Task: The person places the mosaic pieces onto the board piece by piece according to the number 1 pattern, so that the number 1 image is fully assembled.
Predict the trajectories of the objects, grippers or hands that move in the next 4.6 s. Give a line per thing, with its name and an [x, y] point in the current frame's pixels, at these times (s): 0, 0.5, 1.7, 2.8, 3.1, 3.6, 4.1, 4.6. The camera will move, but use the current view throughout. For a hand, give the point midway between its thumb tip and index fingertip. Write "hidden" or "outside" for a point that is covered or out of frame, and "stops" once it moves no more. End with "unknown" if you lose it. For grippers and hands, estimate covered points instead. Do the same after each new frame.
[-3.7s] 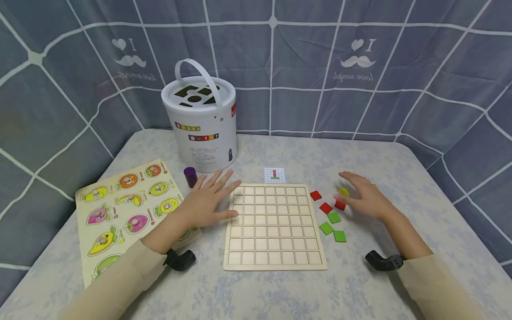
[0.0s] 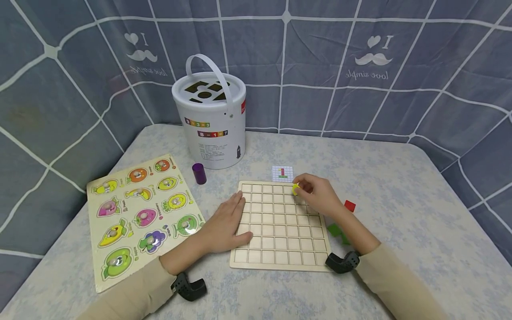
yellow triangular tile: [295, 188] [287, 189] [268, 198] stops
left hand: [246, 215] [249, 215] [251, 217] [255, 236] unknown
right hand: [292, 187] [284, 186] [266, 196] [267, 197] [267, 197] [280, 193] [316, 189] [322, 193]

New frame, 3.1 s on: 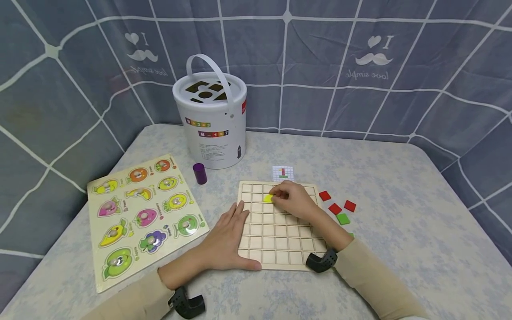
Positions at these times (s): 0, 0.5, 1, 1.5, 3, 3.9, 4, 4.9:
red square tile: [325, 196] [325, 196] [325, 196] [325, 195] [323, 195] [304, 200] [301, 199] [280, 198]
right hand: [268, 197] [281, 193] [317, 189] [322, 193] [324, 194] [303, 199] [300, 199] [279, 197]

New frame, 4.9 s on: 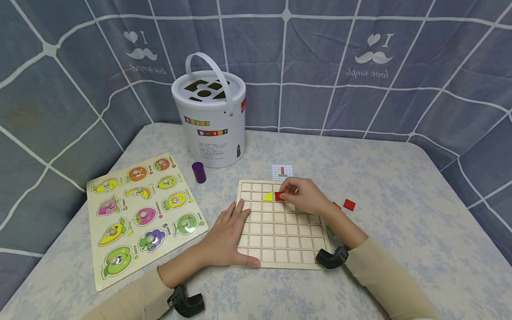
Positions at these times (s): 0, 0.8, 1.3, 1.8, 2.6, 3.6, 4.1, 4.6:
right hand: [278, 196] [277, 196] [277, 196] [277, 196] [295, 195] [340, 198] [348, 203] [348, 204]

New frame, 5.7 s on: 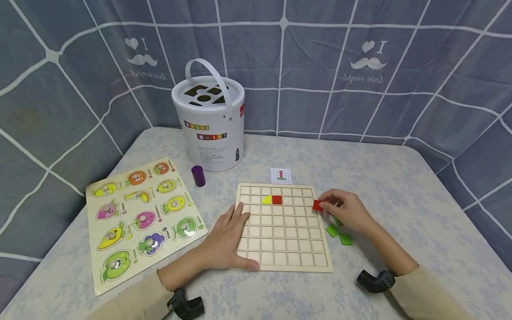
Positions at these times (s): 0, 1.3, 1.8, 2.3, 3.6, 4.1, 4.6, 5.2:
red square tile: [318, 206] [278, 209] stops
right hand: [318, 204] [276, 207] [276, 208] [275, 209] [307, 205] [325, 203] [333, 205] [330, 210]

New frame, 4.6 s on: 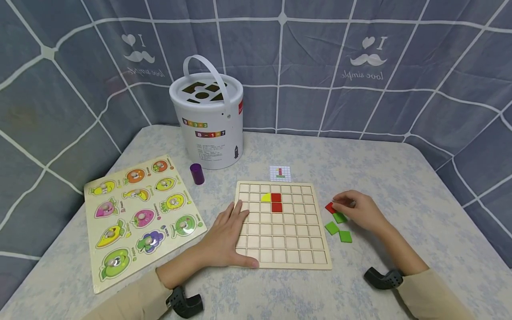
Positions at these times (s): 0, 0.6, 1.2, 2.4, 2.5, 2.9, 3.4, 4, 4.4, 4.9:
red square tile: [331, 207] [331, 207] [330, 206] [317, 209] [313, 210] [302, 210] [290, 210] [277, 215] stops
right hand: [332, 203] [329, 208] [327, 208] [315, 205] [311, 206] [299, 207] [287, 208] [274, 213] stops

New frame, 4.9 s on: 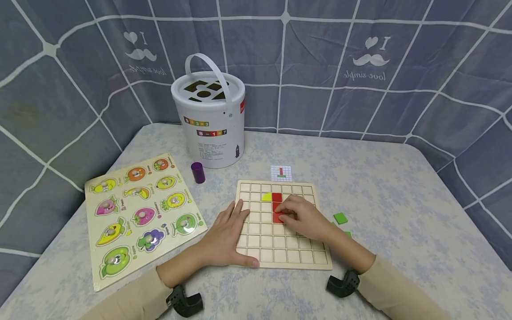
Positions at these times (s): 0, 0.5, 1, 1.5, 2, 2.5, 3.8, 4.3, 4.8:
green square tile: [340, 218] [340, 218] [340, 218] [340, 218] [340, 218] [340, 218] [342, 220] [340, 220] [327, 222]
right hand: [275, 217] [276, 217] [282, 218] [298, 218] [319, 215] [337, 214] [341, 220] [338, 222] [325, 221]

